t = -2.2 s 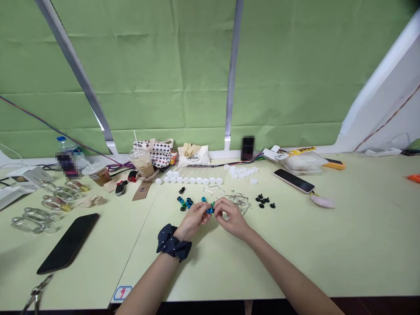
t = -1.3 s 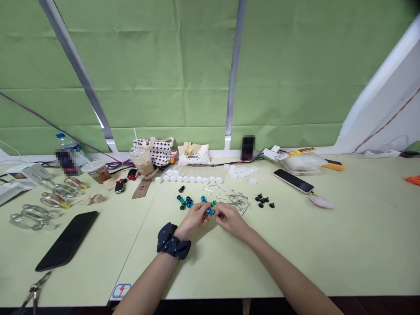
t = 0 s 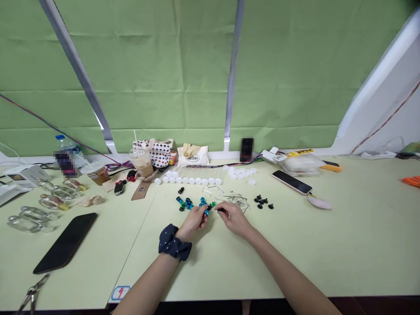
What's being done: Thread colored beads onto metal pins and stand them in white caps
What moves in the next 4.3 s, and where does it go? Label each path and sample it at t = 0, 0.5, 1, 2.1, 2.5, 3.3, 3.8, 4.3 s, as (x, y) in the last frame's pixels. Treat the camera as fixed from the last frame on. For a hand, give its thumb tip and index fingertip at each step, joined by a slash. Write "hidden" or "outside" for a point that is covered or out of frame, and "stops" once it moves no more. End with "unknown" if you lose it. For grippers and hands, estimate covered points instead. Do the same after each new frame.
black knob screw: (219, 210) (258, 204) hidden hidden hidden hidden hidden hidden
blue metallic bead: (188, 203) (188, 203) (190, 203) (193, 196) (209, 206) stops
black knob screw: hidden hidden hidden (188, 199) (212, 206) stops
left hand: (210, 204)/(207, 217) (210, 215)/(205, 212) (196, 201)/(194, 201) (196, 200)/(195, 198) (211, 208)/(211, 205) (208, 206)/(208, 203) stops
right hand: (221, 211)/(215, 211) (260, 208)/(258, 207) (248, 196)/(249, 199) (215, 197)/(215, 203) (211, 199)/(214, 205) (211, 205)/(213, 198) (212, 200)/(212, 203) (214, 197)/(213, 196)

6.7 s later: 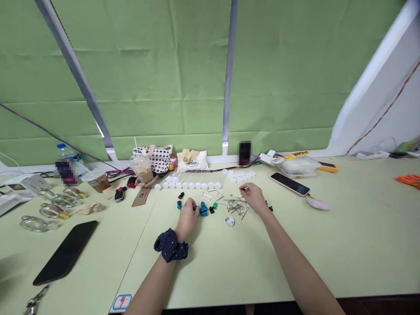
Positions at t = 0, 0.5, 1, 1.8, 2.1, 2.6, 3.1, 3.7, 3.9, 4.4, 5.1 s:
blue metallic bead: hidden (188, 203) (190, 200) (209, 208) stops
black knob screw: hidden hidden (192, 196) (213, 208) stops
left hand: (197, 206)/(196, 207) (190, 201)/(193, 200) (194, 201)/(196, 197) (211, 210)/(209, 207) stops
right hand: (241, 191)/(238, 190) (249, 196)/(246, 195) (236, 191)/(234, 193) (213, 201)/(213, 210) (213, 202)/(214, 206) (215, 201)/(216, 202) (214, 199)/(214, 206) (214, 201)/(212, 199) (212, 206)/(212, 200) (214, 200)/(212, 203) (214, 200)/(212, 206)

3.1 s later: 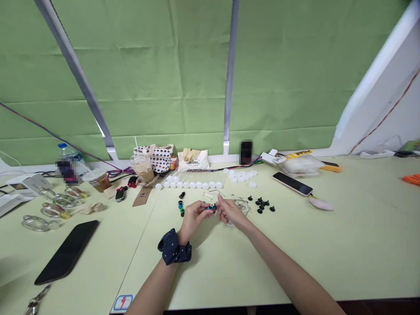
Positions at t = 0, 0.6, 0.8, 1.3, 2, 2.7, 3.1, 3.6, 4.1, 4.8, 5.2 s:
blue metallic bead: (209, 207) (209, 207) (209, 206) (209, 207) (209, 209) (209, 206) (206, 209) (193, 205) (195, 203) stops
black knob screw: (214, 207) (214, 206) (213, 206) (215, 206) (215, 208) (215, 207) (212, 210) (237, 193) (250, 198) hidden hidden
left hand: (212, 211)/(210, 208) (211, 211)/(209, 208) (212, 211)/(209, 208) (211, 211)/(209, 208) (212, 211)/(210, 209) (211, 209)/(210, 207) (206, 202)/(204, 211) (194, 202)/(192, 207) (194, 205)/(195, 202) (185, 206)/(181, 198) (180, 205)/(180, 198)
right hand: (216, 199)/(215, 206) (216, 201)/(214, 199) (214, 206)/(214, 200) (216, 200)/(214, 203) (215, 200)/(213, 206) (216, 198)/(213, 203) (214, 211)/(211, 214) (237, 195)/(235, 195) (254, 203)/(251, 202) (248, 195)/(250, 195) (244, 195)/(245, 196)

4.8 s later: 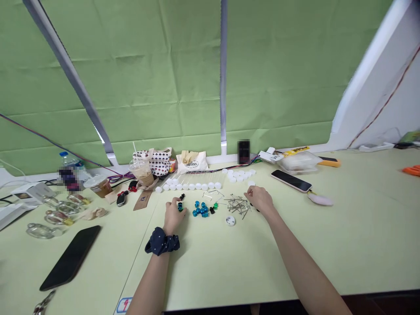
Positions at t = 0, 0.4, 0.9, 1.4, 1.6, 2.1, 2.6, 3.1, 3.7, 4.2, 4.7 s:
white round disc: (230, 220) (230, 220) (230, 220) (230, 220) (230, 221) (230, 222) (219, 226) stops
green metallic bead: (180, 207) (178, 206) (178, 202) (177, 200) (179, 200) (183, 197) (192, 203) (202, 205) stops
black knob screw: hidden hidden hidden hidden hidden (187, 198) (196, 201) (210, 205) (207, 204) stops
blue metallic bead: (180, 204) (179, 203) (177, 203) (173, 198) (174, 197) (178, 196) (187, 205) (198, 207) hidden hidden hidden
left hand: (185, 208)/(181, 200) (180, 207)/(180, 200) (181, 203)/(179, 198) (178, 197)/(173, 195) (179, 197)/(173, 195) (182, 197)/(178, 195) (193, 200)/(189, 197) (208, 205)/(208, 205) (202, 201)/(203, 210) stops
right hand: (246, 194)/(249, 195) (242, 194)/(243, 195) (197, 205)/(196, 204) (187, 207)/(187, 209) (195, 205)/(195, 207) (232, 218)/(230, 218) (214, 210)/(216, 214) (208, 200)/(211, 206) (205, 204)/(208, 199) (207, 198)/(207, 200) (205, 204)/(208, 195)

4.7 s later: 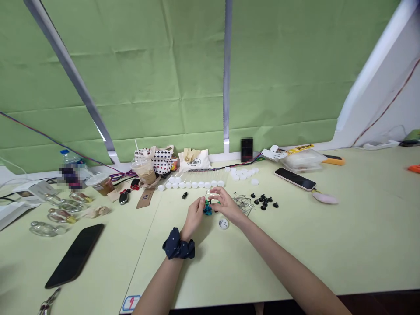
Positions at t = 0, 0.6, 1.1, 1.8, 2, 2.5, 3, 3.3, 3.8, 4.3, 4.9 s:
green metallic bead: (207, 202) (208, 203) (206, 203) (207, 203) (207, 204) (205, 203) (204, 202) (193, 202) hidden hidden hidden
black knob screw: (210, 202) (210, 203) (210, 202) (210, 202) (211, 203) (210, 201) (215, 201) (243, 191) (253, 189) hidden hidden
blue metallic bead: hidden hidden hidden hidden hidden hidden hidden hidden (196, 200) (211, 208) (209, 205)
left hand: (205, 199)/(206, 209) (205, 199)/(206, 209) (205, 198)/(206, 208) (205, 199)/(206, 209) (205, 199)/(206, 209) (204, 199)/(204, 209) (202, 198)/(202, 208) (196, 202)/(194, 205) (200, 201)/(199, 191) (214, 211)/(212, 208) (212, 209)/(207, 205)
right hand: (210, 203)/(212, 194) (210, 198)/(210, 201) (209, 201)/(209, 195) (209, 202)/(209, 199) (211, 197)/(210, 200) (210, 201)/(212, 194) (215, 197)/(215, 199) (242, 188)/(241, 191) (253, 191)/(251, 190) (210, 203)/(215, 210) (212, 202)/(214, 199)

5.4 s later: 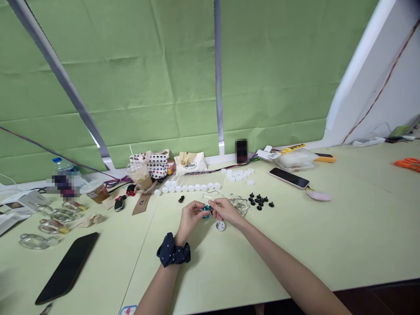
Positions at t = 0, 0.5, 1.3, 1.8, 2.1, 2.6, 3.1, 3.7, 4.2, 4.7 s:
blue metallic bead: (206, 208) (206, 207) (206, 209) (206, 208) (205, 207) (206, 208) (206, 208) (201, 210) (188, 207) (188, 204)
black knob screw: (211, 208) (211, 207) (211, 209) (210, 207) (209, 207) (211, 208) (211, 208) (206, 209) (245, 190) (247, 192)
left hand: (209, 212)/(204, 209) (209, 212)/(204, 209) (209, 212)/(205, 208) (209, 212)/(204, 208) (208, 211)/(204, 208) (209, 211)/(204, 208) (208, 211)/(204, 208) (200, 201)/(199, 216) (191, 206)/(188, 208) (184, 199)/(178, 197)
right hand: (209, 202)/(210, 206) (209, 203)/(208, 200) (208, 202)/(209, 206) (209, 201)/(209, 200) (208, 201)/(208, 200) (209, 200)/(209, 201) (207, 201)/(208, 204) (206, 209)/(208, 208) (243, 191)/(241, 193) (247, 193)/(246, 193)

